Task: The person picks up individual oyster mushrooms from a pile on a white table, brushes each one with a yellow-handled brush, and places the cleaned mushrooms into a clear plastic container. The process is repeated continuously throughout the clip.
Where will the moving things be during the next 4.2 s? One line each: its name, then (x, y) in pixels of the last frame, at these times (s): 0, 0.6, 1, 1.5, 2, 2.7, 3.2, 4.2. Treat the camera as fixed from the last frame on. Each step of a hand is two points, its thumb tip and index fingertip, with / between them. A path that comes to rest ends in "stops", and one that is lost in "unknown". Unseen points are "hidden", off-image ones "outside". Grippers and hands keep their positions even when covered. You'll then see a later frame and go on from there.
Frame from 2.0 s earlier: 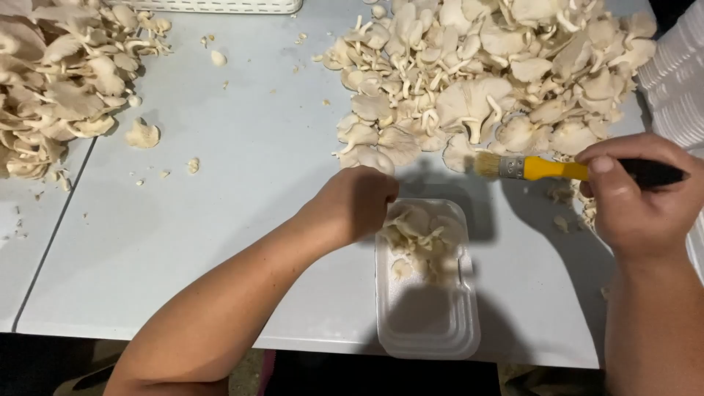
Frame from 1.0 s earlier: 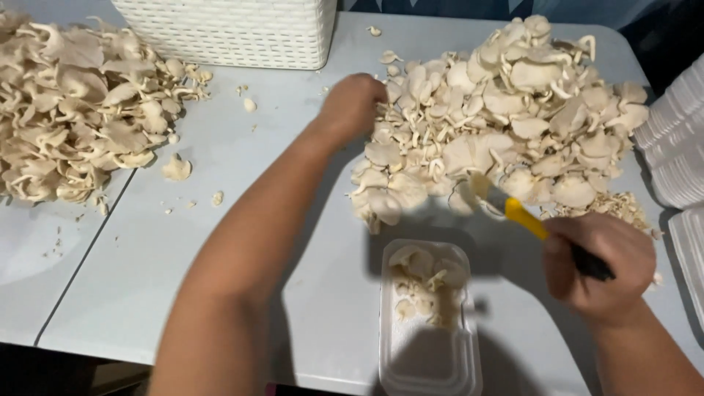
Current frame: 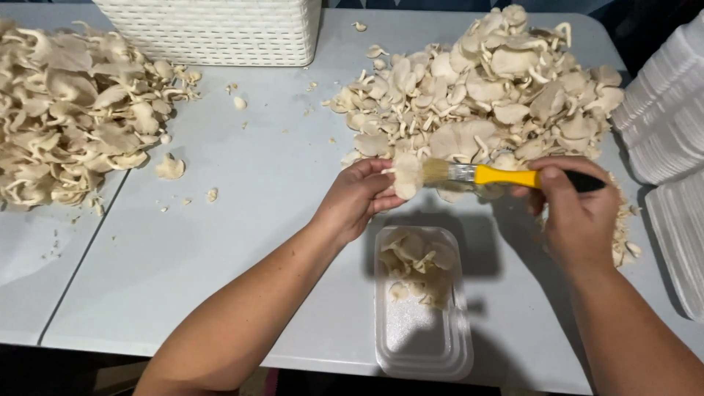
yellow-handled brush: (507, 176) (498, 194) (501, 188) (522, 179) (550, 167) (541, 176) (512, 183) (523, 180)
lobed oyster mushroom: (406, 175) (406, 179) (406, 177) (410, 182) (419, 180) (423, 192) (414, 180) (449, 261)
left hand: (392, 177)/(393, 166) (395, 176)/(395, 167) (390, 177)/(392, 168) (395, 187)/(400, 180) (386, 191)/(410, 193) (420, 211)/(418, 206) (396, 185)/(402, 180) (413, 269)/(424, 277)
right hand: (543, 167)/(530, 169) (541, 187)/(524, 189) (542, 179)/(526, 180) (562, 168)/(547, 173) (611, 160)/(586, 162) (594, 162)/(573, 164) (556, 167)/(538, 171) (561, 165)/(547, 169)

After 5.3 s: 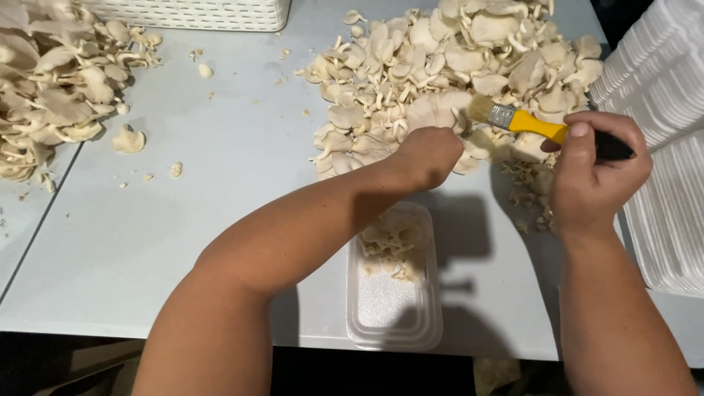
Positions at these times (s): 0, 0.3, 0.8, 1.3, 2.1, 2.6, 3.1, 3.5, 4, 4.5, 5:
yellow-handled brush: (543, 128) (530, 130) (474, 144) (469, 149) (479, 160) (457, 170) (469, 168) (474, 169) (467, 175) (468, 174) (479, 168)
broad oyster mushroom: (465, 157) (445, 134) (375, 148) (374, 136) (368, 136) (372, 144) (378, 144) (383, 148) (387, 150) (387, 152) (368, 139)
left hand: (439, 151)/(442, 163) (416, 137)/(418, 157) (360, 139)/(365, 135) (359, 139)/(368, 126) (358, 134)/(363, 129) (354, 137)/(360, 138) (364, 147)/(374, 132) (363, 154)/(370, 155) (370, 157)/(378, 152) (370, 155)/(377, 156) (363, 136)/(359, 138)
right hand: (583, 126)/(571, 123) (567, 129)/(557, 127) (518, 134)/(501, 135) (507, 134)/(491, 137) (529, 173)/(512, 160) (496, 181)/(485, 174) (511, 176)/(499, 169) (516, 177)/(501, 172) (503, 180)/(490, 180) (505, 183)/(493, 177) (524, 186)/(510, 171)

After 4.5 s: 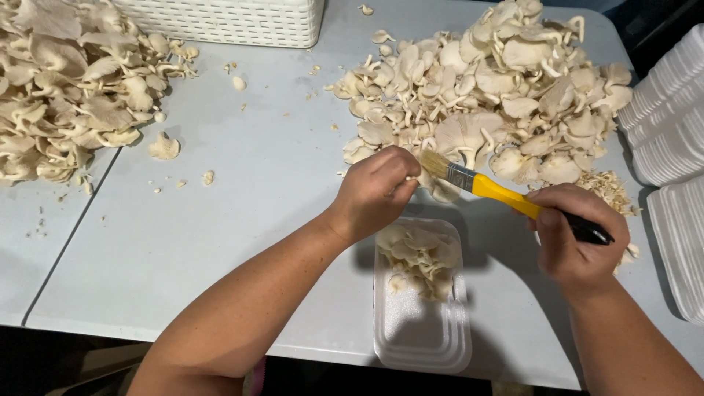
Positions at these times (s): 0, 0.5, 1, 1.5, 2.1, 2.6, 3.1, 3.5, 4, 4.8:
yellow-handled brush: (507, 197) (520, 192) (495, 189) (517, 182) (517, 178) (535, 168) (560, 147) (536, 161) (546, 159) (523, 168)
broad oyster mushroom: (424, 172) (402, 157) (409, 164) (408, 153) (441, 259) hidden hidden hidden hidden hidden
small round oyster mushroom: (445, 192) (445, 192) (445, 192) (445, 192) (445, 192) (453, 191) (430, 165) (412, 172) (414, 171) hidden
left hand: (405, 173)/(413, 174) (397, 154)/(393, 156) (404, 167)/(415, 145) (396, 156)/(403, 135) (418, 257)/(423, 272) (423, 184)/(429, 196) (423, 184)/(433, 164) (403, 187)/(415, 174) (397, 178)/(402, 156) (392, 231)/(448, 213)
right hand: (547, 209)/(532, 201) (569, 212)/(552, 196) (532, 199)/(522, 186) (559, 178)/(548, 177) (543, 176)/(539, 171) (560, 172)/(552, 165) (624, 147)/(599, 144) (583, 154)/(567, 155) (599, 156)/(579, 156) (561, 157)/(547, 159)

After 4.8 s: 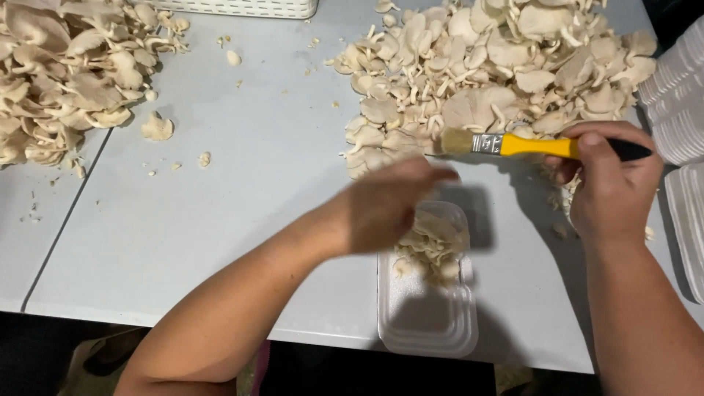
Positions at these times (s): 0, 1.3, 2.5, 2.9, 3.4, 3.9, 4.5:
yellow-handled brush: (539, 146) (538, 149) (530, 154) (529, 155) (528, 155) (521, 152) (543, 146)
pale oyster mushroom: hidden (352, 130) (362, 130) (348, 143) (351, 128) (402, 150) (410, 149)
left hand: (398, 214)/(457, 194) (339, 128)/(340, 125) (360, 122)/(357, 106) (336, 127)/(353, 127) (344, 138)/(355, 131) (393, 154)/(403, 147) (398, 160)/(412, 147)
right hand: (582, 134)/(566, 136) (577, 138)/(564, 140) (568, 142)/(555, 144) (566, 144)/(556, 145) (570, 144)/(556, 146) (558, 148)/(547, 145) (601, 140)/(580, 142)

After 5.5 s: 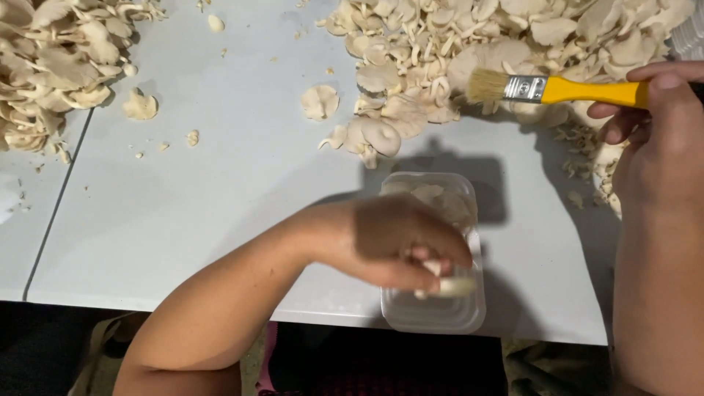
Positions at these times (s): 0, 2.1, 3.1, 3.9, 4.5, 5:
yellow-handled brush: (591, 91) (572, 101) (536, 118) (555, 105) stops
pale oyster mushroom: (449, 285) (455, 260) stops
small oyster mushroom: (350, 136) (360, 132) (404, 121) (461, 257) (401, 255) (401, 255)
left hand: (438, 281)/(463, 279) (348, 143)/(366, 135) (393, 132)/(406, 123) (425, 284)/(426, 295) (385, 145)/(399, 144) (310, 94)/(326, 94)
right hand: (664, 82)/(641, 75) (627, 89)/(612, 86) (598, 113)/(575, 105) (605, 92)/(587, 94) stops

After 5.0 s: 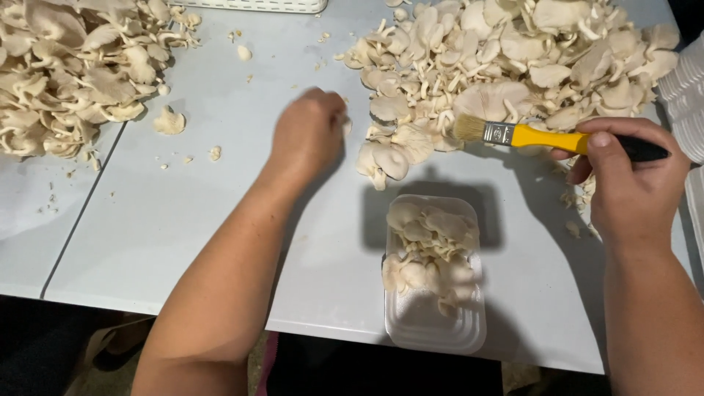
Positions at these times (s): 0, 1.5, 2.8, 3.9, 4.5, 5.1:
yellow-handled brush: (552, 139) (564, 125) (545, 132) (525, 151) (541, 135) (557, 126)
round oyster mushroom: (344, 125) (413, 139) (421, 134) (416, 137) (411, 141) (419, 210)
left hand: (327, 121)/(340, 121) (399, 139)/(410, 132) (409, 145)/(416, 126) (397, 162)/(393, 91) (401, 143)/(418, 142) (436, 202)/(457, 190)
right hand: (595, 130)/(581, 131) (618, 121)/(599, 121) (588, 134)/(573, 128) (573, 135)/(554, 137) (598, 131)/(573, 129) (607, 117)/(590, 117)

